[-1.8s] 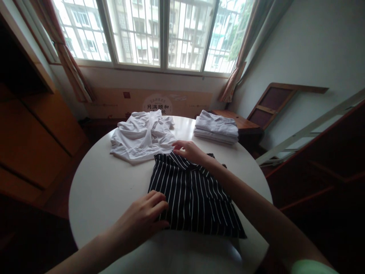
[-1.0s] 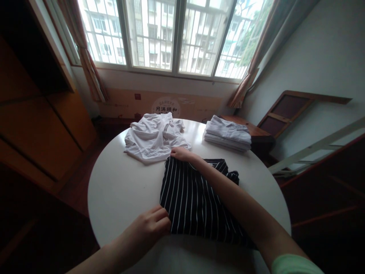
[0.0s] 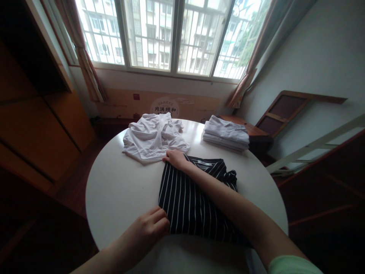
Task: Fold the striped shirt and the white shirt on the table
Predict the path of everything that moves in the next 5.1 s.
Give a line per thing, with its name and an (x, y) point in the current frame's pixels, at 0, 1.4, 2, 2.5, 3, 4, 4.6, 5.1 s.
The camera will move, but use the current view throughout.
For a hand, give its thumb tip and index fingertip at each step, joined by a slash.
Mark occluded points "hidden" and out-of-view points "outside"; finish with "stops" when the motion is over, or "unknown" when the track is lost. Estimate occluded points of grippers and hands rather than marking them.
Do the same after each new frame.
black shirt with white stripes: (198, 199) (193, 198) (193, 197) (193, 197) (193, 204) (200, 199) (196, 195) (191, 194)
left hand: (166, 225)/(165, 233) (248, 260)/(245, 247) (245, 256)/(247, 247) (246, 257)/(246, 247) (243, 199)/(234, 193) (229, 156)/(223, 161) (251, 217)/(251, 211) (251, 256)/(255, 236)
right hand: (163, 158)/(167, 158) (232, 184)/(233, 186) (228, 170)/(228, 171) (233, 184)/(233, 185) (231, 184)/(235, 185) (233, 175)/(228, 173) (225, 177)/(223, 175) (228, 177)/(229, 174)

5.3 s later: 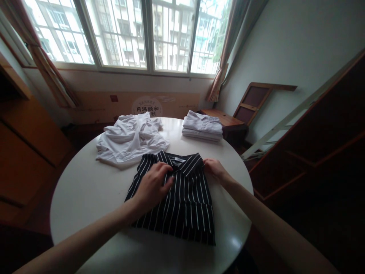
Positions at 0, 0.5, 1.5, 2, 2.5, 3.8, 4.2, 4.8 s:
black shirt with white stripes: (176, 193) (170, 193) (168, 196) (177, 196) (187, 200) (209, 106) (205, 118) (201, 122)
left hand: (173, 180)/(173, 175) (139, 175)/(135, 180) (140, 183)/(141, 189) (155, 187)/(154, 187) (166, 185)/(165, 181) (194, 100)/(196, 95) (190, 114)/(181, 104) (163, 134)/(154, 125)
right hand: (202, 164)/(200, 165) (195, 161)/(197, 162) (199, 181)/(198, 183) (202, 182)/(200, 179) (210, 192)/(209, 183) (222, 106)/(221, 103) unknown

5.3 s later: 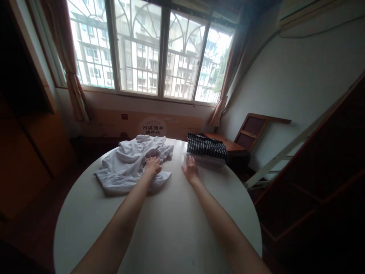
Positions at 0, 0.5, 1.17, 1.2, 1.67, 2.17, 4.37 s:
white long-sleeved shirt: (134, 164) (132, 168) (157, 205) (157, 206) (161, 203) (164, 196) (174, 179)
left hand: (159, 165)/(160, 160) (149, 162)/(149, 158) (163, 189)/(157, 199) (162, 190)/(158, 199) (138, 181)/(147, 174) (138, 178)/(141, 180) (129, 158)/(135, 161)
right hand: (187, 163)/(188, 155) (187, 166)/(186, 159) (184, 173)/(182, 174) (183, 175)/(182, 175) (190, 177)/(190, 176) (205, 170)/(206, 168) (228, 157)/(223, 149)

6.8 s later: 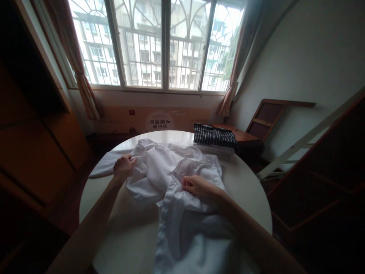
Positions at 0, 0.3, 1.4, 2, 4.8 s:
white long-sleeved shirt: (178, 190) (178, 192) (179, 195) (178, 198) (164, 197)
left hand: (137, 159)/(135, 161) (154, 161)/(155, 163) (142, 170)/(142, 164) (141, 158)/(141, 157) (138, 169)/(133, 166)
right hand: (184, 188)/(185, 190) (185, 189)/(186, 190) (182, 172)/(180, 170) (177, 184)/(178, 171) (193, 175)/(193, 168)

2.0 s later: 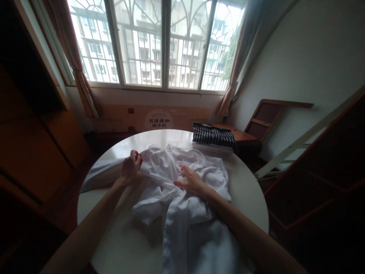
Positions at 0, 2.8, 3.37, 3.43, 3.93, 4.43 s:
white long-sleeved shirt: (177, 196) (163, 195) (165, 194) (166, 196) (167, 198) (169, 201)
left hand: (140, 156)/(139, 155) (137, 168)/(132, 164) unknown
right hand: (175, 183)/(177, 170) (191, 174)/(192, 167) (205, 178)/(199, 168) (205, 178)/(199, 169) (200, 183)/(191, 179) (203, 174)/(195, 170)

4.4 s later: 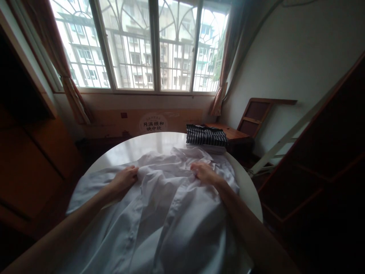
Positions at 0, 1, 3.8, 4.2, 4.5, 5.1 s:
right hand: (197, 175)/(189, 172) (181, 185)/(181, 169) unknown

